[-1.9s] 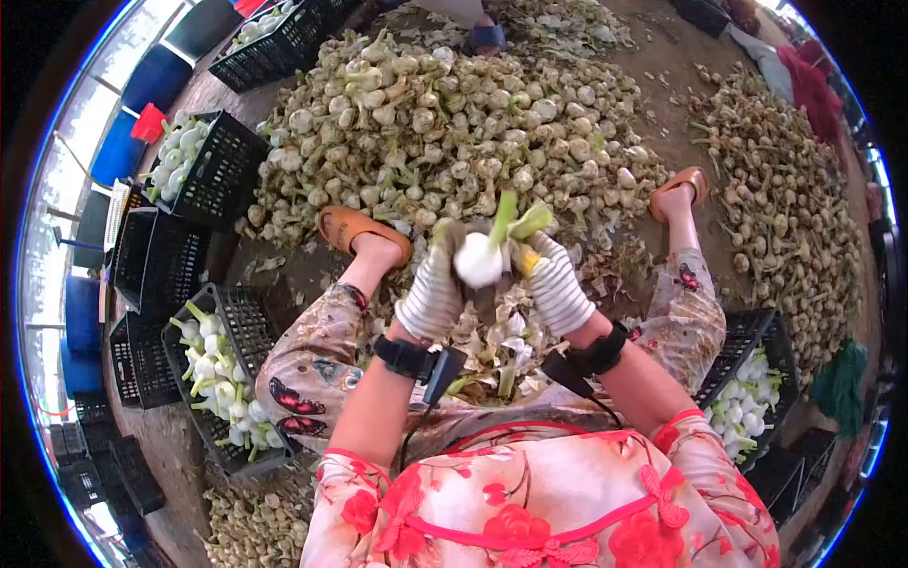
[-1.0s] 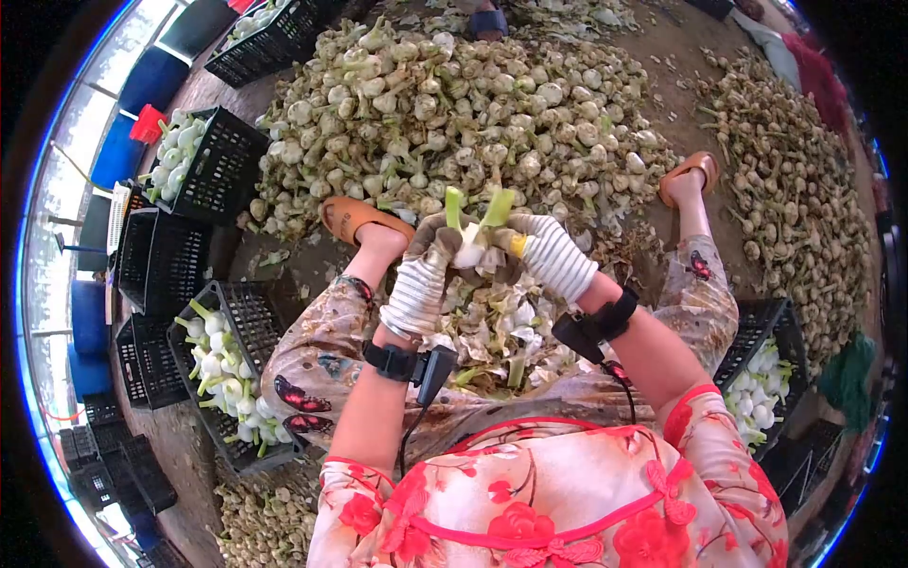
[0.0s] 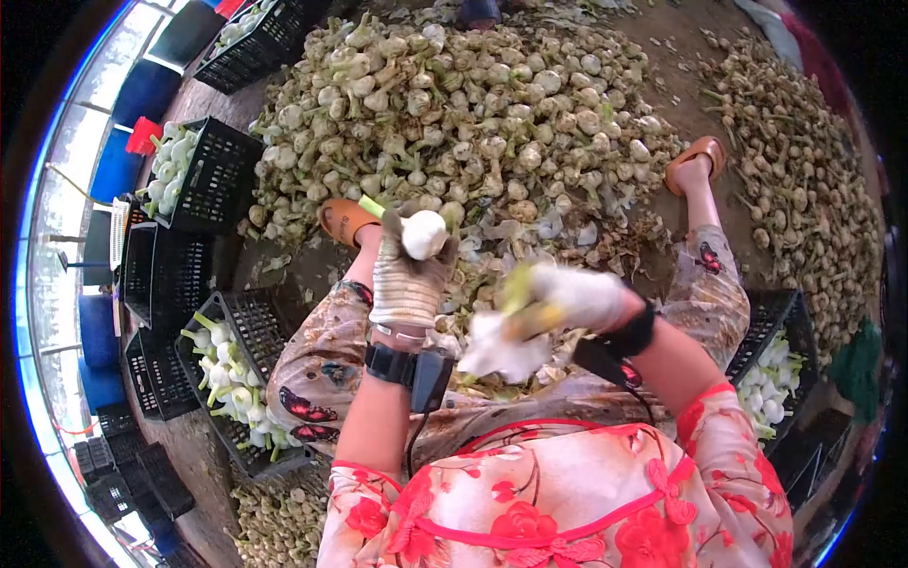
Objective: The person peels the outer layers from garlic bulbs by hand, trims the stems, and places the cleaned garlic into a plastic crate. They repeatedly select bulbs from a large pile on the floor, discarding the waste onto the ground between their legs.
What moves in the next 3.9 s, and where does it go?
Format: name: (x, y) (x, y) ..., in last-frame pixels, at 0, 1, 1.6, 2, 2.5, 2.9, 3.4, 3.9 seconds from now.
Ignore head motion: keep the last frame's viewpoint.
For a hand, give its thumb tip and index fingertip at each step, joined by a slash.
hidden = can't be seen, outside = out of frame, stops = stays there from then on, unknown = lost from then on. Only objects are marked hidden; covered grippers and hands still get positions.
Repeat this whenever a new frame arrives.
garlic bulb with green stem: (423, 234) (532, 239) hidden hidden hidden hidden hidden hidden
garlic bulb with green stem: hidden hidden hidden (526, 158) (498, 216) (514, 244) (493, 255) (486, 243)
left hand: (384, 217)/(414, 211) (508, 217)/(525, 220) (550, 231)/(558, 242) (510, 250)/(497, 216) (510, 223)/(503, 201) (490, 224)/(526, 226) (466, 229)/(503, 237) (484, 242)/(484, 218)
right hand: (511, 326)/(496, 321) (590, 270)/(592, 261) (568, 236)/(573, 227) (531, 159)/(529, 152) (520, 206)/(512, 211) (537, 237)/(526, 223) (524, 264)/(512, 257) (530, 234)/(521, 232)

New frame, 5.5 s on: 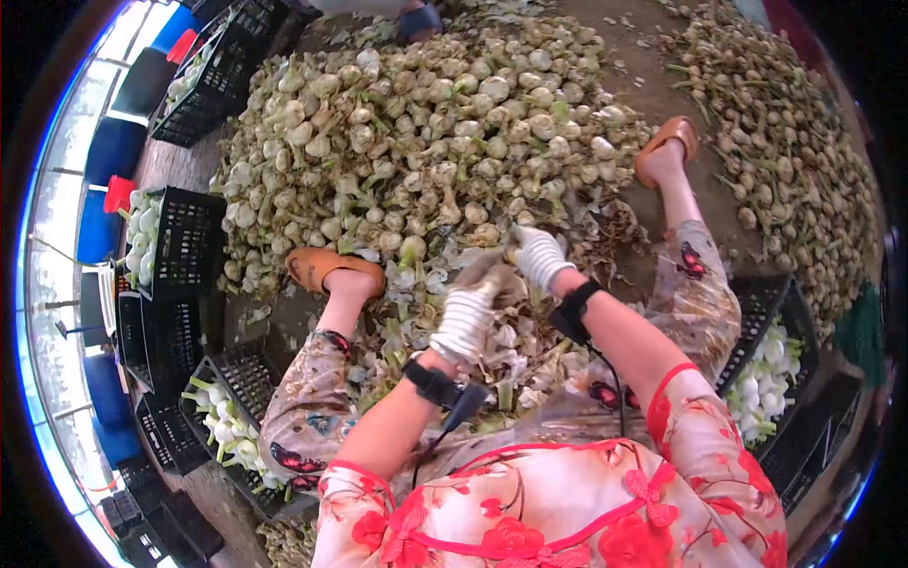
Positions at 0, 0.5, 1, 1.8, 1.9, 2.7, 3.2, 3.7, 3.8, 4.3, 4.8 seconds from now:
garlic bulb with green stem: hidden (476, 213) (444, 281) (435, 295) (434, 287) (433, 273) (395, 305) (392, 271) (411, 278) (458, 261) (663, 300)
left hand: (505, 274)/(505, 261) (454, 267)/(450, 256) (441, 282)/(437, 252) (414, 289)/(436, 268) (401, 275)/(444, 261) (398, 275)/(408, 254) (371, 282)/(396, 274) (377, 260)/(400, 260) (393, 265)/(418, 261) (440, 257)/(460, 253) (625, 261)/(649, 272)
right hand: (509, 250)/(511, 239) (478, 213)/(478, 202) (456, 267)/(453, 260) (466, 279)/(460, 260) (458, 286)/(455, 261) (456, 290)/(448, 271) (451, 259)/(443, 249) (492, 318)/(489, 298) (486, 296)/(486, 271) (519, 331)/(500, 324) (535, 314)/(537, 299)

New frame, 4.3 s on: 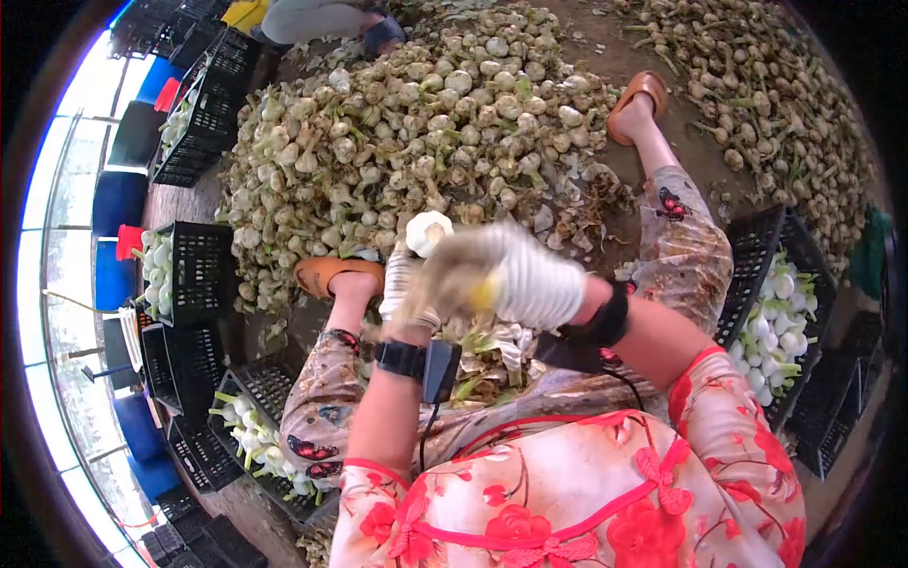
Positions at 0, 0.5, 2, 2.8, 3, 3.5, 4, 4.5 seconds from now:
garlic bulb with green stem: (428, 233) (614, 221) hidden hidden hidden hidden hidden hidden
garlic bulb with green stem: hidden hidden (417, 281) (400, 272) (387, 255) (362, 287) (402, 278) (410, 276)
left hand: (411, 232)/(429, 226) (558, 188)/(597, 200) (396, 274)/(415, 260) (362, 278)/(389, 245) (378, 271)/(369, 251) (337, 280)/(352, 268) (387, 272)/(389, 256) (374, 262)/(393, 249)
right hand: (457, 263)/(442, 262) (514, 274)/(516, 261) (432, 269)/(425, 259) (431, 260)/(422, 249) (416, 262)/(412, 248) (423, 237)/(425, 231) (410, 264)/(423, 270) (457, 318)/(454, 307)

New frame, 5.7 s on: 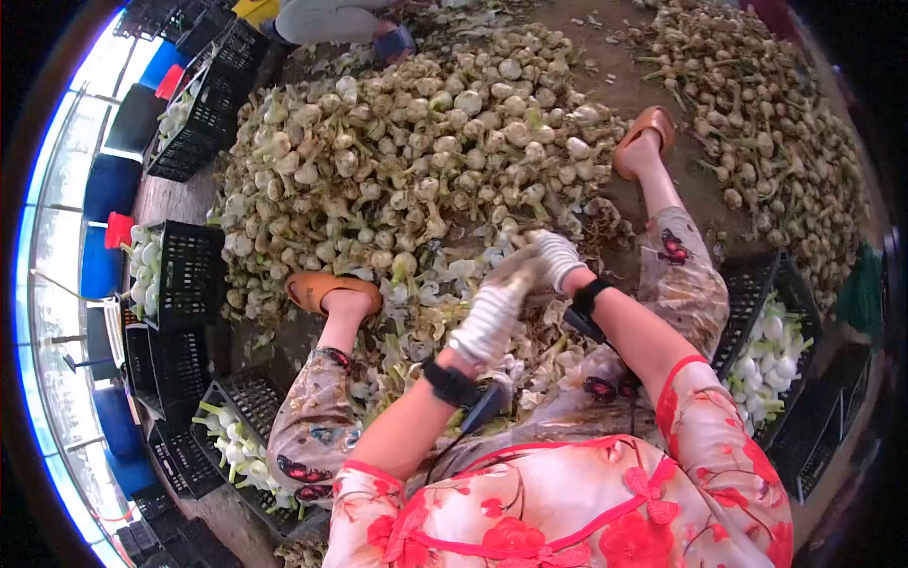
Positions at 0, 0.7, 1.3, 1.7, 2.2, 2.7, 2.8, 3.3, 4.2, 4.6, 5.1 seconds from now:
garlic bulb with green stem: hidden (413, 272) (421, 312) (414, 308) (408, 312) (421, 315) (425, 318) (420, 313) hidden hidden hidden
left hand: (530, 271)/(544, 260) (428, 274)/(412, 256) (441, 325)/(415, 293) (375, 301)/(414, 274) (406, 330)/(404, 288) (426, 330)/(420, 303) (426, 331)/(424, 303) (392, 316)/(391, 302) (570, 263)/(571, 247) (486, 277)/(486, 271) (440, 290)/(432, 255)
right hand: (537, 243)/(538, 231) (457, 248)/(453, 242) (439, 298)/(436, 292) (439, 297)/(434, 286) (450, 276)/(448, 267) (443, 314)/(452, 294) (445, 314)/(450, 298) (445, 275)/(450, 264) (546, 233)/(546, 225) (533, 194)/(538, 186) (452, 260)/(454, 256)

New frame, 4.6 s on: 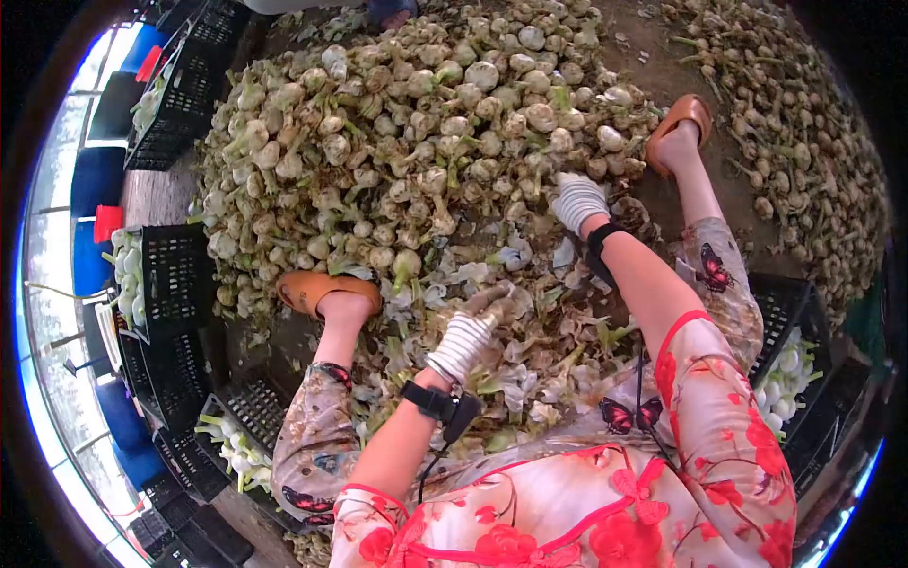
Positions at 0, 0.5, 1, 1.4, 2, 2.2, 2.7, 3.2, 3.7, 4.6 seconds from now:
garlic bulb with green stem: hidden (463, 343) (442, 381) (440, 382) (430, 371) (420, 354) (443, 452) (414, 354) (346, 333) hidden
left hand: (504, 305)/(503, 290) (456, 357)/(445, 306) (443, 400)/(440, 348) (446, 399)/(439, 354) (446, 392)/(425, 334) (443, 371)/(392, 344) (434, 474)/(448, 416) (398, 349)/(393, 331) (324, 333)/(350, 319) (336, 278)/(336, 277)
right hand: (558, 193)/(563, 182) (471, 319)/(472, 304) (488, 385)/(477, 367) (485, 394)/(470, 371) (473, 375)/(460, 346) (470, 367)/(454, 342) (491, 444)/(466, 419) (447, 377)/(439, 353) (512, 407)/(494, 377) (496, 302)/(507, 291)

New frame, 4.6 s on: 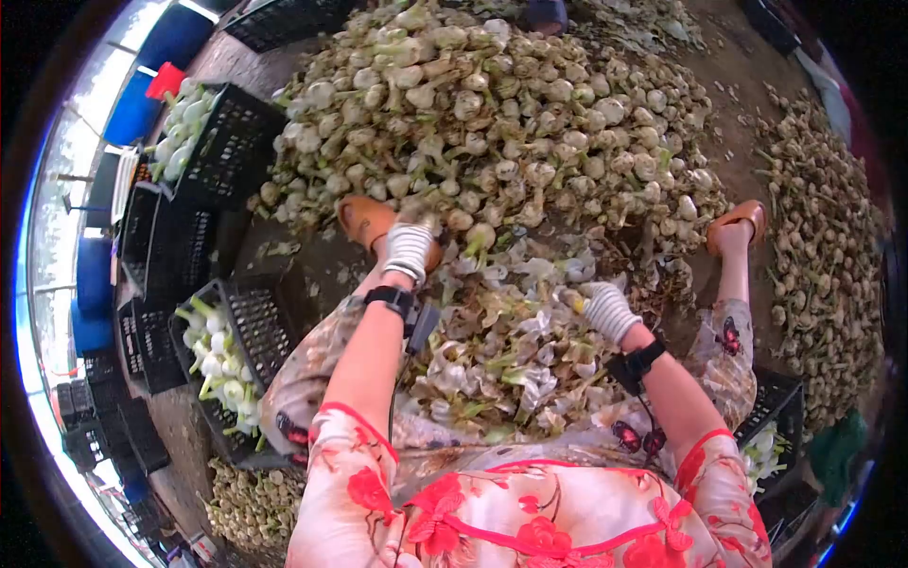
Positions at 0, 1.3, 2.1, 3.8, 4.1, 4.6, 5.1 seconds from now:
garlic bulb with green stem: hidden (536, 328) (541, 361) (434, 274) (202, 351) hidden hidden
left hand: (426, 217)/(422, 216) (525, 338)/(541, 308) (523, 371)/(538, 312) (410, 277)/(435, 273) (206, 348)/(214, 329) (481, 239)/(480, 235) (512, 281)/(517, 268)
right hand: (568, 299)/(575, 294) (570, 322)/(565, 296) (596, 317)/(580, 295) (584, 343)/(580, 318) (555, 316)/(550, 298) (561, 280)/(565, 261) (546, 281)/(538, 272)

